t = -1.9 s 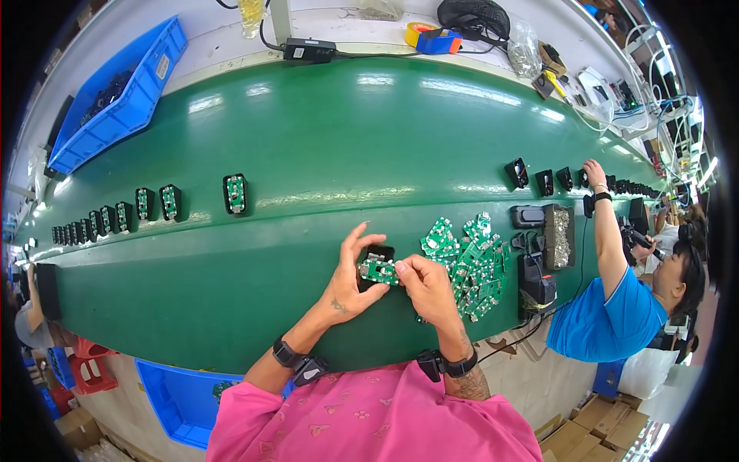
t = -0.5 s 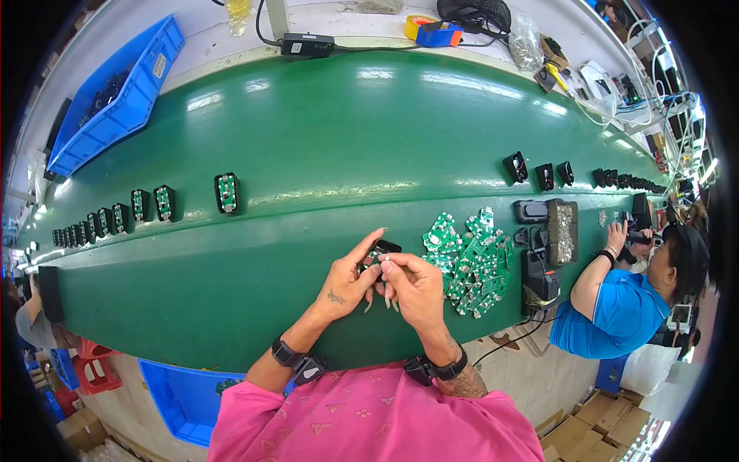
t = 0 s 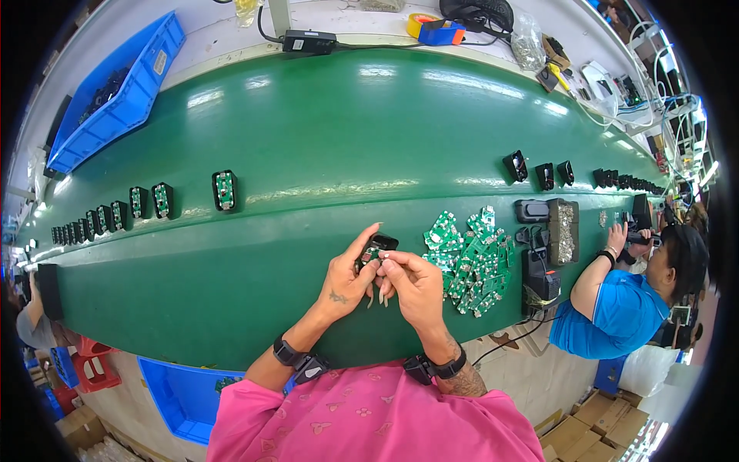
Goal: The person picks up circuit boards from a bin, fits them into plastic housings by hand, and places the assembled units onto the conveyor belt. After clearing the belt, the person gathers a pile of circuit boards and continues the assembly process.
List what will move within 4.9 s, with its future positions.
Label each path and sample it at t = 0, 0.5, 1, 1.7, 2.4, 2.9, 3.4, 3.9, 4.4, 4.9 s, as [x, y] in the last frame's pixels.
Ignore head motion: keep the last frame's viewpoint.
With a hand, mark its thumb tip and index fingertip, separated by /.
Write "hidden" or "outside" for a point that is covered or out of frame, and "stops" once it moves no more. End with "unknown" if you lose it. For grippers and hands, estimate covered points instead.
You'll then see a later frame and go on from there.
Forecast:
green circuit board: [372, 256] [374, 255] [380, 258] [383, 261] [388, 264] [381, 257] [385, 260] [375, 272] [379, 255] [372, 253]
left hand: [373, 262]/[375, 225] [376, 262]/[373, 224] [372, 264]/[371, 222] [374, 267]/[381, 230] [381, 269]/[389, 236] [377, 267]/[372, 230] [382, 276]/[381, 236] [369, 262]/[370, 236] [365, 262]/[370, 231] [362, 249]/[363, 231]
right hand: [387, 264]/[380, 255] [383, 264]/[378, 262] [390, 265]/[392, 266] [393, 267]/[397, 268] [393, 269]/[390, 276] [389, 263]/[387, 268] [399, 257]/[399, 260] [379, 274]/[387, 285] [385, 255]/[387, 264] [387, 253]/[392, 248]

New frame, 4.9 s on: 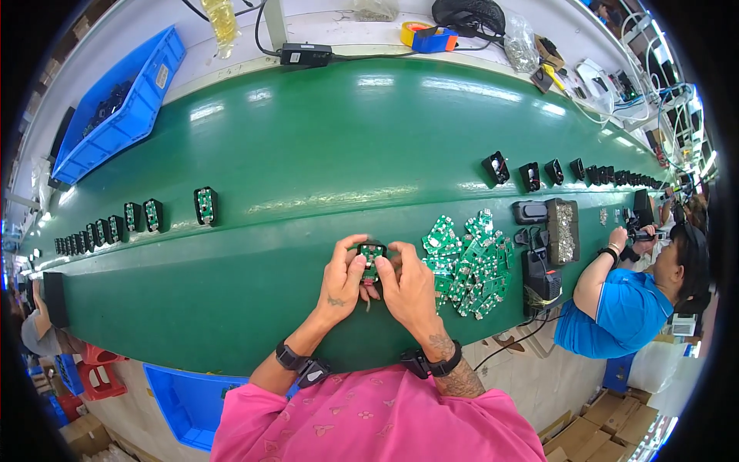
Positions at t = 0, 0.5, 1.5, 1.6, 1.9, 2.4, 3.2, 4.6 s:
black plastic housing: [371, 260] [368, 260] [360, 269] [359, 269] [357, 277] [363, 272] [373, 270] [286, 195]
green circuit board: [371, 260] [368, 260] hidden hidden hidden hidden hidden [286, 195]
left hand: [361, 256]/[362, 238] [364, 259]/[368, 240] [351, 263]/[352, 246] [352, 264]/[353, 246] [357, 279]/[351, 251] [366, 276]/[363, 247] [366, 260]/[369, 251] [377, 263]/[378, 257]
right hand: [386, 259]/[391, 254] [377, 261]/[380, 235] [364, 266]/[368, 243] [365, 265]/[368, 243] [366, 276]/[370, 256] [374, 277]/[377, 255] [392, 262]/[375, 268] [370, 171]/[385, 144]

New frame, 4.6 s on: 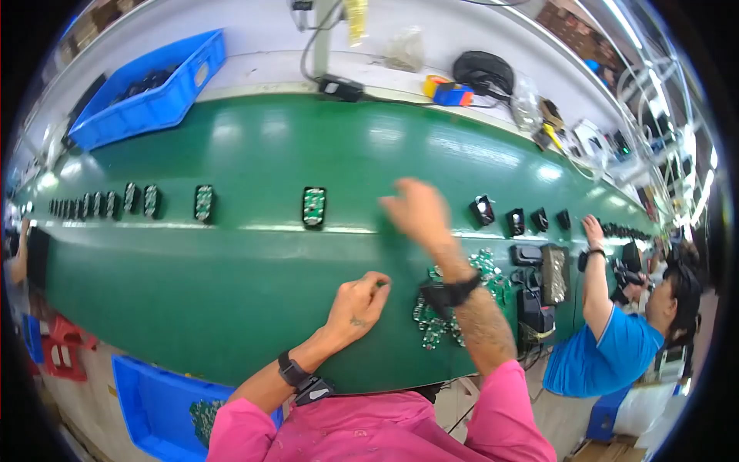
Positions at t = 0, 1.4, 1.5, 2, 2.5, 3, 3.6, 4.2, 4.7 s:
black plastic housing: [483, 210] [406, 307] [407, 309] [413, 310] [414, 306] [423, 310] [418, 313] [417, 308] [419, 305]
green circuit board: hidden [434, 340] [438, 342] [425, 328] [404, 313] [410, 320] stops
left hand: [388, 287]/[389, 282] [412, 323]/[412, 318] [412, 327]/[413, 322] [408, 328]/[414, 319] [389, 329]/[400, 280] [406, 325]/[414, 294] [404, 330]/[414, 299] [401, 330]/[412, 291] [402, 331]/[419, 293]
right hand: [393, 201]/[409, 179] [427, 347]/[448, 339] [430, 351]/[447, 339] [422, 344]/[434, 323] [408, 332]/[418, 312] [426, 333]/[431, 319] [419, 322]/[419, 320] [419, 331]/[418, 338] [417, 331]/[414, 338]

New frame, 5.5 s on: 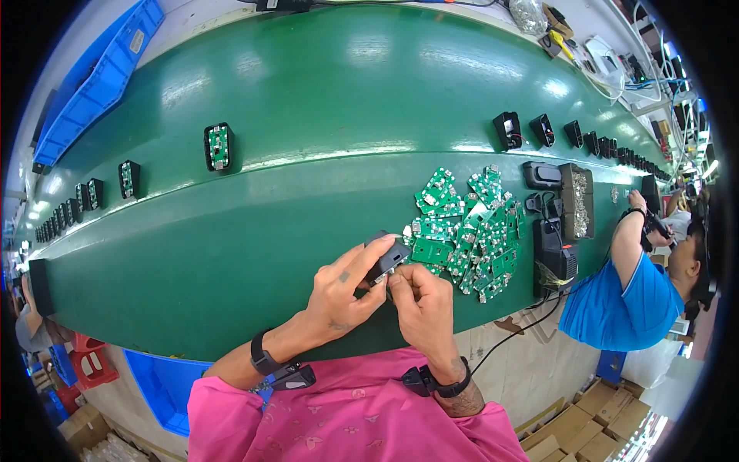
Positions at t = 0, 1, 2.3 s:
black plastic housing: [387, 256] [382, 253] [371, 254]
green circuit board: [390, 273] [385, 282] [371, 257]
left hand: [381, 277]/[386, 234] [376, 274]/[385, 237] [363, 247]/[370, 226]
right hand: [393, 278]/[395, 282] [394, 270]/[395, 288] [379, 255]/[383, 220]

